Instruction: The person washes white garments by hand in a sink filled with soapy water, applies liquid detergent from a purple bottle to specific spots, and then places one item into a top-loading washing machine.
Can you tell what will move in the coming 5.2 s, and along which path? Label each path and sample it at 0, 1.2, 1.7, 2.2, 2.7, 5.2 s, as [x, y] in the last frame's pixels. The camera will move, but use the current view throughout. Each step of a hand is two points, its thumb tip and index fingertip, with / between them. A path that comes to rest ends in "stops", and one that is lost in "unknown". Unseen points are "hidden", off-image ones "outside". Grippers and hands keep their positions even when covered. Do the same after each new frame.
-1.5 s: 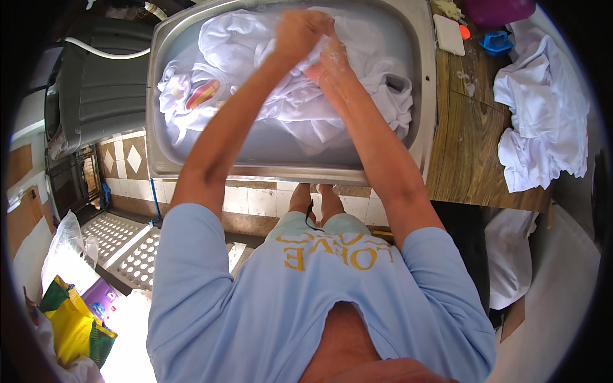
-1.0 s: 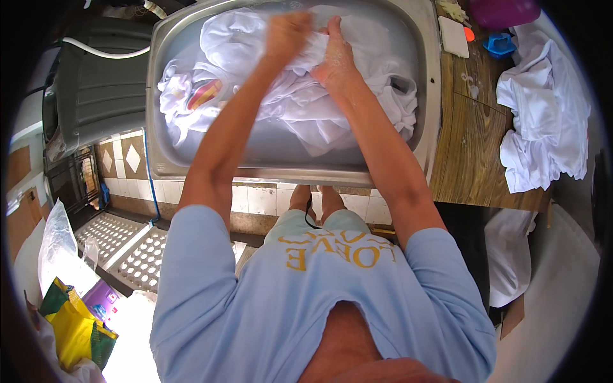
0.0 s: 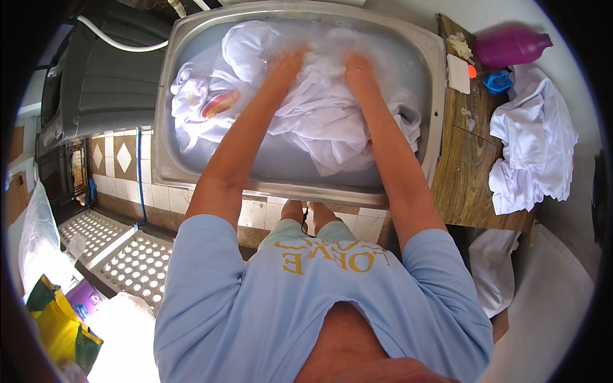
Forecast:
white garment with red tag: [316, 101] [311, 100] [318, 100] [322, 105] [323, 106] [336, 57]
left hand: [303, 60]/[304, 49] [345, 35]/[343, 38] [354, 45]/[351, 44] [364, 50]/[354, 50] [368, 49]/[358, 49] unknown
right hand: [343, 65]/[346, 60] [355, 40]/[336, 39] [368, 46]/[349, 46] [366, 47]/[349, 46] [366, 48]/[347, 42] unknown

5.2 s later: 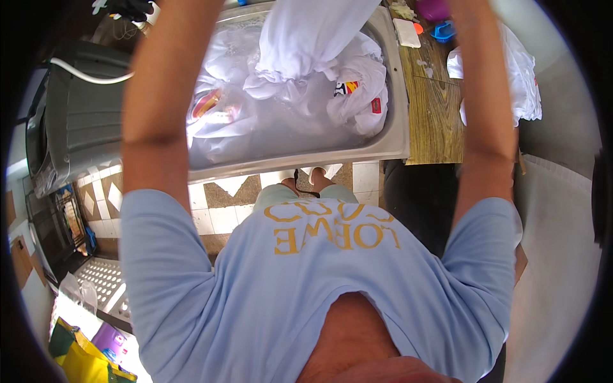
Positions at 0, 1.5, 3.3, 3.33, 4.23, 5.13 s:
white garment with red tag: [302, 38] [303, 63] [300, 56] stops
white shirt with colorful print: [359, 91] [359, 91] [359, 91] [359, 91] [370, 82] [349, 98]
left hand: outside [373, 50]/[359, 57] [258, 53]/[255, 55] [259, 53]/[254, 54] [323, 70]/[324, 67] [258, 78]/[260, 67]

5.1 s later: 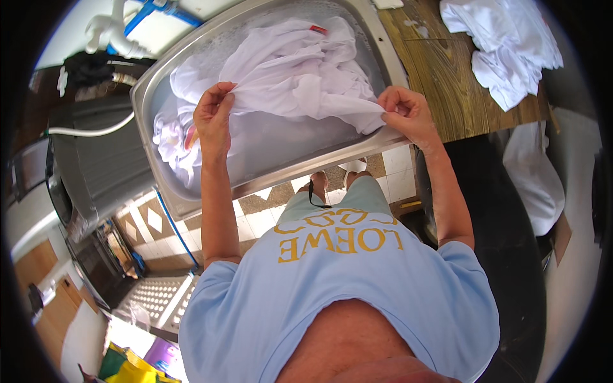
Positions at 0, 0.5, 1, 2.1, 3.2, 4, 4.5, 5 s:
white shirt with colorful print: [311, 96] [298, 97] [331, 107] [377, 67] [337, 43] [292, 94] [275, 111] [286, 106]
left hand: [232, 95]/[229, 83] [244, 119]/[234, 102] [275, 128]/[259, 108] [320, 119]/[319, 109] [344, 96]/[335, 88] [255, 102]/[260, 91] [246, 106]/[262, 89] [276, 98]/[287, 80]
right hand: [386, 116]/[393, 113] [324, 118]/[333, 109] [405, 87]/[407, 85] [430, 2]/[410, 5] outside [363, 92]/[364, 85] [329, 92]/[331, 75] [304, 17]/[299, 29]

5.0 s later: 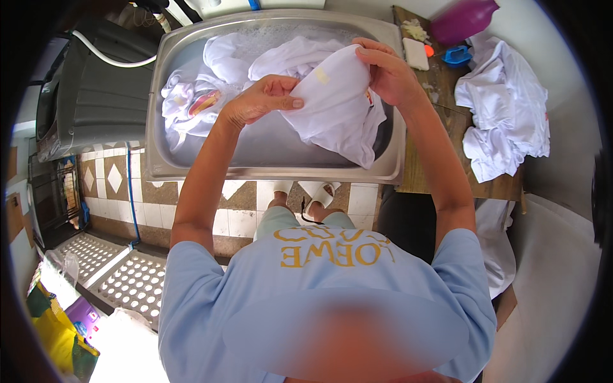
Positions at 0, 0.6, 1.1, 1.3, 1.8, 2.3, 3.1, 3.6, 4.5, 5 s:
white shirt with colorful print: [335, 107] [330, 122] [325, 123] [326, 120] [324, 113] [326, 103] [322, 107] [319, 107] [317, 130] [316, 113]
left hand: [300, 102]/[313, 93] [309, 102]/[312, 106] [308, 102]/[308, 95] [302, 97]/[306, 88] [304, 76]/[312, 77] [300, 63]/[301, 63] [285, 63]/[290, 66] [284, 58]/[288, 62] [327, 78]/[320, 83] [298, 44]/[297, 61]
right hand: [360, 49]/[351, 56] [366, 94]/[364, 99] [361, 95]/[357, 98] [368, 91]/[363, 92] [369, 79]/[360, 73] [364, 70]/[355, 62] [330, 81]/[319, 59] [350, 65]/[340, 67] [329, 64]/[318, 66] [348, 51]/[324, 51]

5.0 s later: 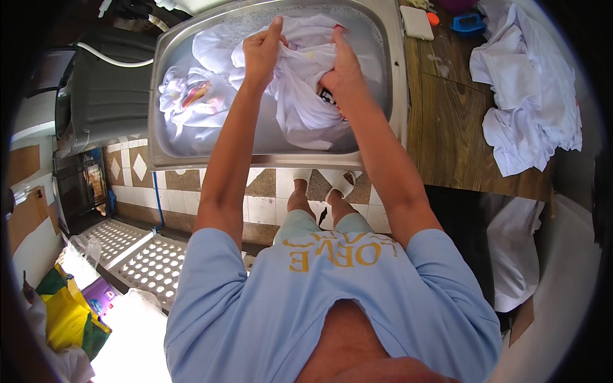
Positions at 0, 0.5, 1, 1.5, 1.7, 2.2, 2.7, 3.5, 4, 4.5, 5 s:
white shirt with colorful print: [308, 96] [315, 101] [312, 92] [315, 93] [320, 86] [297, 91] [313, 101] [321, 101] [326, 104] [310, 107] [311, 110]
left hand: [279, 26]/[283, 43] [316, 62]/[315, 51] outside outside outside/[341, 27] [293, 36]/[302, 38] [324, 40]/[320, 43] [313, 53]/[298, 60] [308, 65]/[307, 61] [359, 52]/[347, 58] [321, 37]/[319, 40]
right hand: [335, 26]/[312, 30] [345, 22]/[327, 29] [341, 27]/[320, 34] [346, 24]/[318, 29] [361, 17]/[323, 19] [327, 27]/[303, 33] [331, 39]/[310, 45] [344, 52]/[351, 50] [350, 44]/[345, 42] [341, 44]/[320, 40] [319, 40]/[305, 43]

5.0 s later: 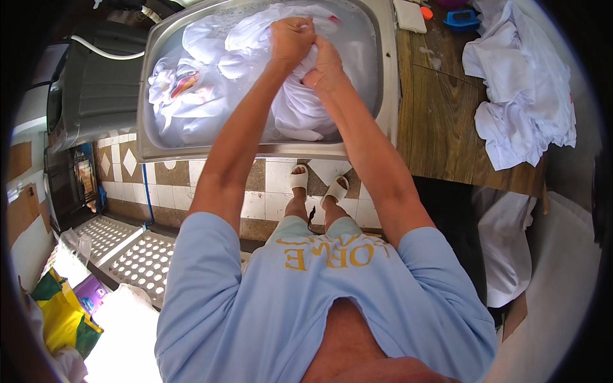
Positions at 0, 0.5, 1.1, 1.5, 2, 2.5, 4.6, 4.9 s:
white shirt with colorful print: [302, 101] [296, 72] [305, 92] [306, 93] [306, 84] [310, 97] [307, 101] [300, 79]
left hand: [315, 27]/[313, 30] [261, 17]/[256, 37] [364, 52]/[352, 56] [325, 19]/[315, 27] [283, 18]/[276, 31] [351, 39]/[345, 41] [314, 21]/[309, 26] [266, 18]/[269, 30]
right hand: [312, 31]/[298, 33] [333, 11]/[332, 17] [316, 32]/[308, 34] [322, 23]/[305, 27] [332, 17]/[317, 32] [330, 23]/[306, 31] [315, 22]/[300, 26] [314, 13]/[295, 18]

